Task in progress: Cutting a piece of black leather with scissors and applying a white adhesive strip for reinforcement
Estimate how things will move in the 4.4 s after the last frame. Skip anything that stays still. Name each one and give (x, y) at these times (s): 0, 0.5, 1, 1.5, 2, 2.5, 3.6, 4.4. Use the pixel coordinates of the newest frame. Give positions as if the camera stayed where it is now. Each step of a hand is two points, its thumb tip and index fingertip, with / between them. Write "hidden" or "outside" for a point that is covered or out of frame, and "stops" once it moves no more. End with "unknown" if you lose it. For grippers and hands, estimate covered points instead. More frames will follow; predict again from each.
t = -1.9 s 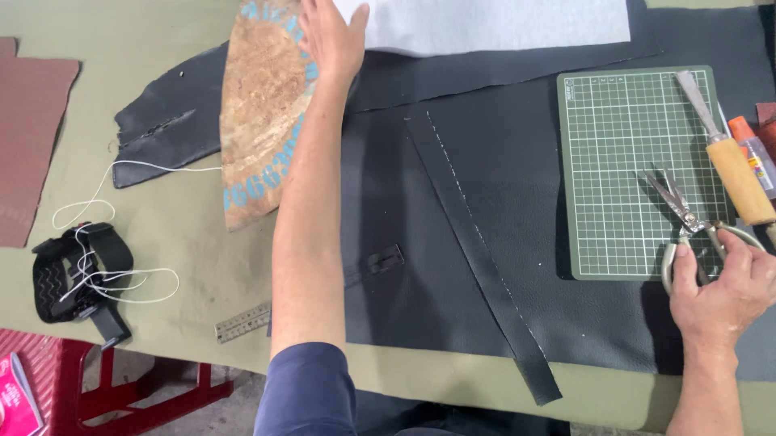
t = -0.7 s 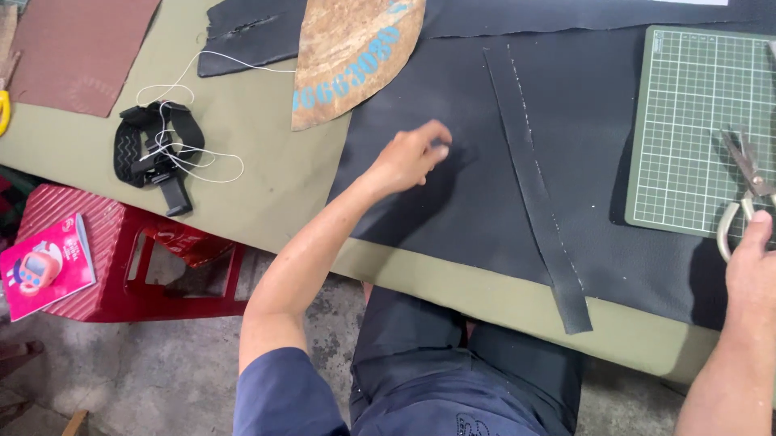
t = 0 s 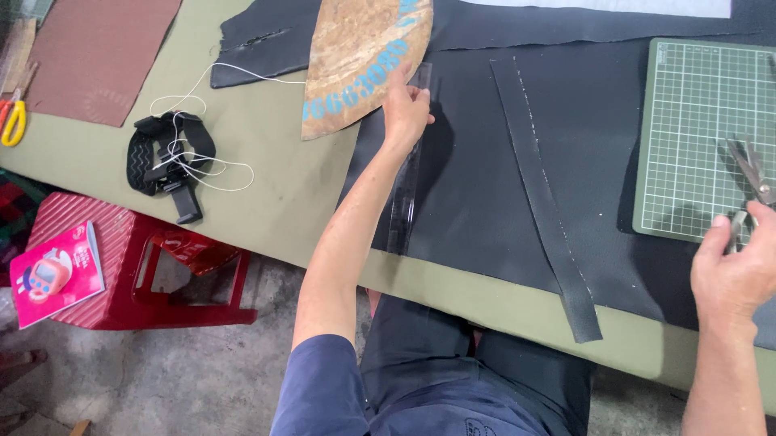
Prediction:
black leather strip with white backing: (544, 203) (544, 203) (537, 186) (546, 205) (546, 205) (546, 205) (555, 228) (602, 178)
large metal scissors: (758, 194) (775, 197) stops
left hand: (422, 91)/(410, 64) (485, 105)/(483, 75) (515, 85)/(500, 53) (513, 88)/(503, 63) (510, 86)/(502, 73) (514, 93)/(505, 73) (550, 225)/(564, 202) (481, 197)/(495, 170)
right hand: (724, 222)/(750, 205) (621, 246)/(627, 239) (556, 270)/(581, 251) (660, 320)/(659, 326) unknown

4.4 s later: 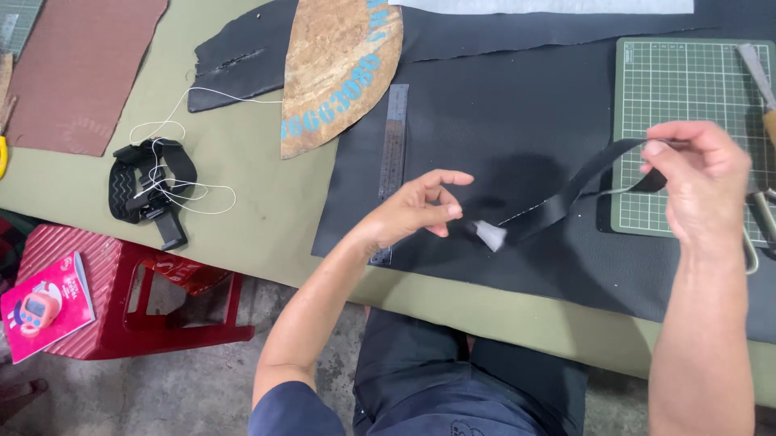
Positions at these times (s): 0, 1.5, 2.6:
black leather strip with white backing: (580, 182) (556, 197) (542, 187)
left hand: (459, 211)/(472, 182) (445, 234)/(442, 252) (437, 226)/(439, 207)
right hand: (646, 145)/(658, 128) outside outside

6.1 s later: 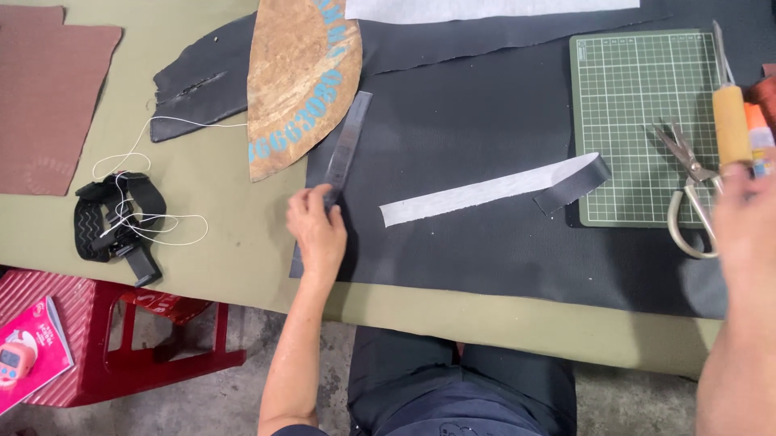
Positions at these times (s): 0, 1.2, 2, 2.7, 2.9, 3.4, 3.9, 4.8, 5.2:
black leather strip with white backing: (503, 188) (465, 197) (464, 210) (487, 248) (501, 248) (499, 250) (489, 263) (440, 160) (447, 180)
large metal scissors: (697, 176) (697, 176) (697, 176) (697, 176) (697, 176) (697, 176) (696, 176) (694, 238) (551, 283)
left hand: (335, 213)/(332, 190) (346, 224)/(361, 200) (350, 221)/(354, 198) (361, 234)/(369, 213) (360, 240)/(366, 216) (367, 247)/(376, 225) (406, 334)/(437, 321) (481, 208)/(488, 163) (483, 229)/(482, 176)

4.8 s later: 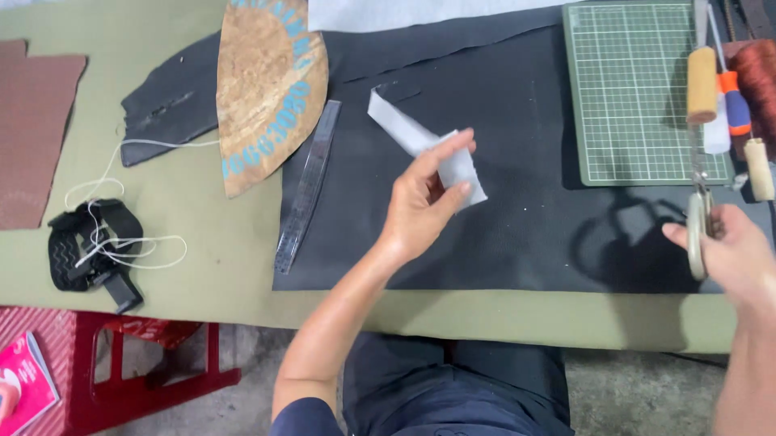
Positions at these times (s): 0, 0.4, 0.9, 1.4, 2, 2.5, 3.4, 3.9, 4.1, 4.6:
black leather strip with white backing: (421, 142) (426, 164) (418, 171) (424, 174) (428, 174) (433, 173) (440, 175) (445, 176) stops
large metal scissors: (700, 200) (552, 259) (508, 271) (511, 268) (511, 270) (514, 271) stops
left hand: (468, 184)/(470, 134) (472, 206)/(465, 149) (477, 221)/(476, 155) (483, 223)/(479, 154) (486, 226)/(483, 155) (489, 227)/(483, 154) (497, 234)/(495, 159) (494, 237)/(499, 161) (495, 236)/(501, 163) (500, 236)/(491, 159)
right hand: (666, 227)/(693, 223) (568, 292)/(533, 286) (518, 308)/(510, 303) (514, 302)/(512, 294) (517, 303)/(515, 300) (516, 294)/(521, 302) (522, 298)/(525, 303) (523, 299)/(521, 300) (523, 296)/(521, 298) (533, 334)/(504, 288)

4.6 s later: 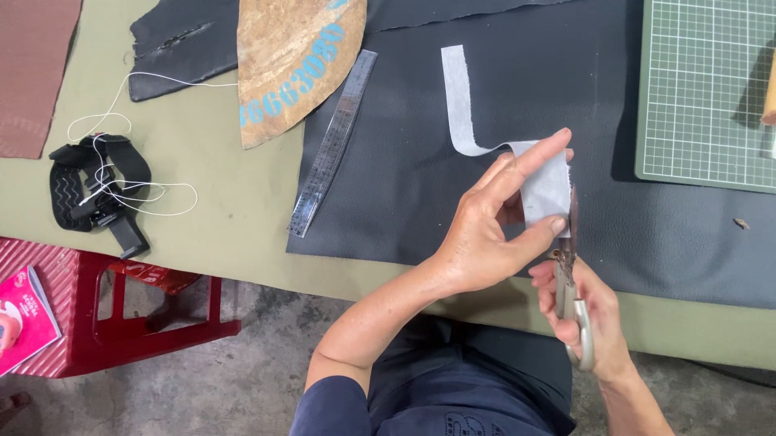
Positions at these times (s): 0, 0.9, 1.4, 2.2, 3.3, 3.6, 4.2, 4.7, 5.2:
black leather strip with white backing: (503, 148) (518, 153) (523, 152) (523, 151) (529, 155) (530, 154) (524, 151) (531, 160) (533, 160)
large metal scissors: (567, 263) (570, 267) (572, 268) (571, 272) (576, 273) (576, 271) (564, 264) (574, 282) (572, 279)
left hand: (552, 225)/(562, 138) (550, 234)/(575, 149) (551, 239)/(577, 150) (549, 240)/(573, 145) (554, 243)/(576, 146) (555, 243)/(577, 146) (551, 226)/(559, 143) (558, 239)/(573, 158) (556, 241)/(572, 157)
right hand: (569, 332)/(533, 278) (564, 301)/(553, 306) (562, 306)/(554, 297) (560, 309)/(548, 293) (563, 303)/(555, 299) (561, 296)/(555, 296) (549, 318)/(531, 286) (569, 340)/(551, 311) (561, 312)/(553, 307)

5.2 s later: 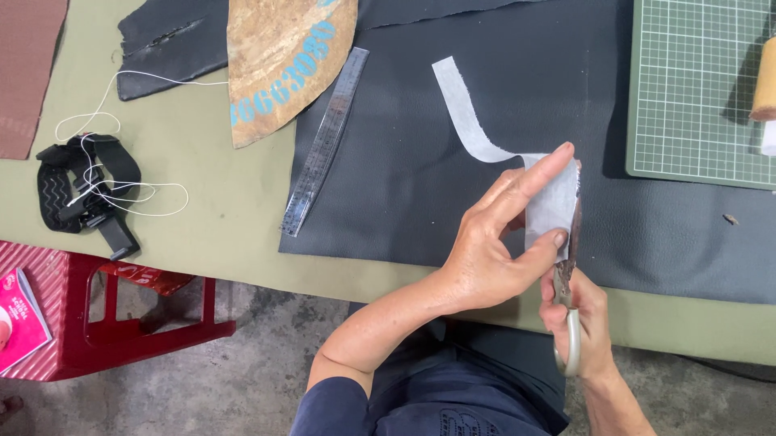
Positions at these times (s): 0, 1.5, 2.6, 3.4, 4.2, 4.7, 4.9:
black leather strip with white backing: (526, 157) (538, 160) (539, 160) (544, 169) (542, 156) (543, 163) (543, 163)
left hand: (550, 238)/(565, 154) (559, 244)/(570, 157) (565, 231)/(562, 159) (565, 238)/(562, 166) (565, 233)/(580, 159) stops
right hand: (556, 309)/(548, 304) (558, 292)/(548, 303) (561, 302)/(545, 300) (560, 305)/(547, 294) (559, 315)/(536, 280) (556, 295)/(546, 291) (557, 299)/(550, 299)

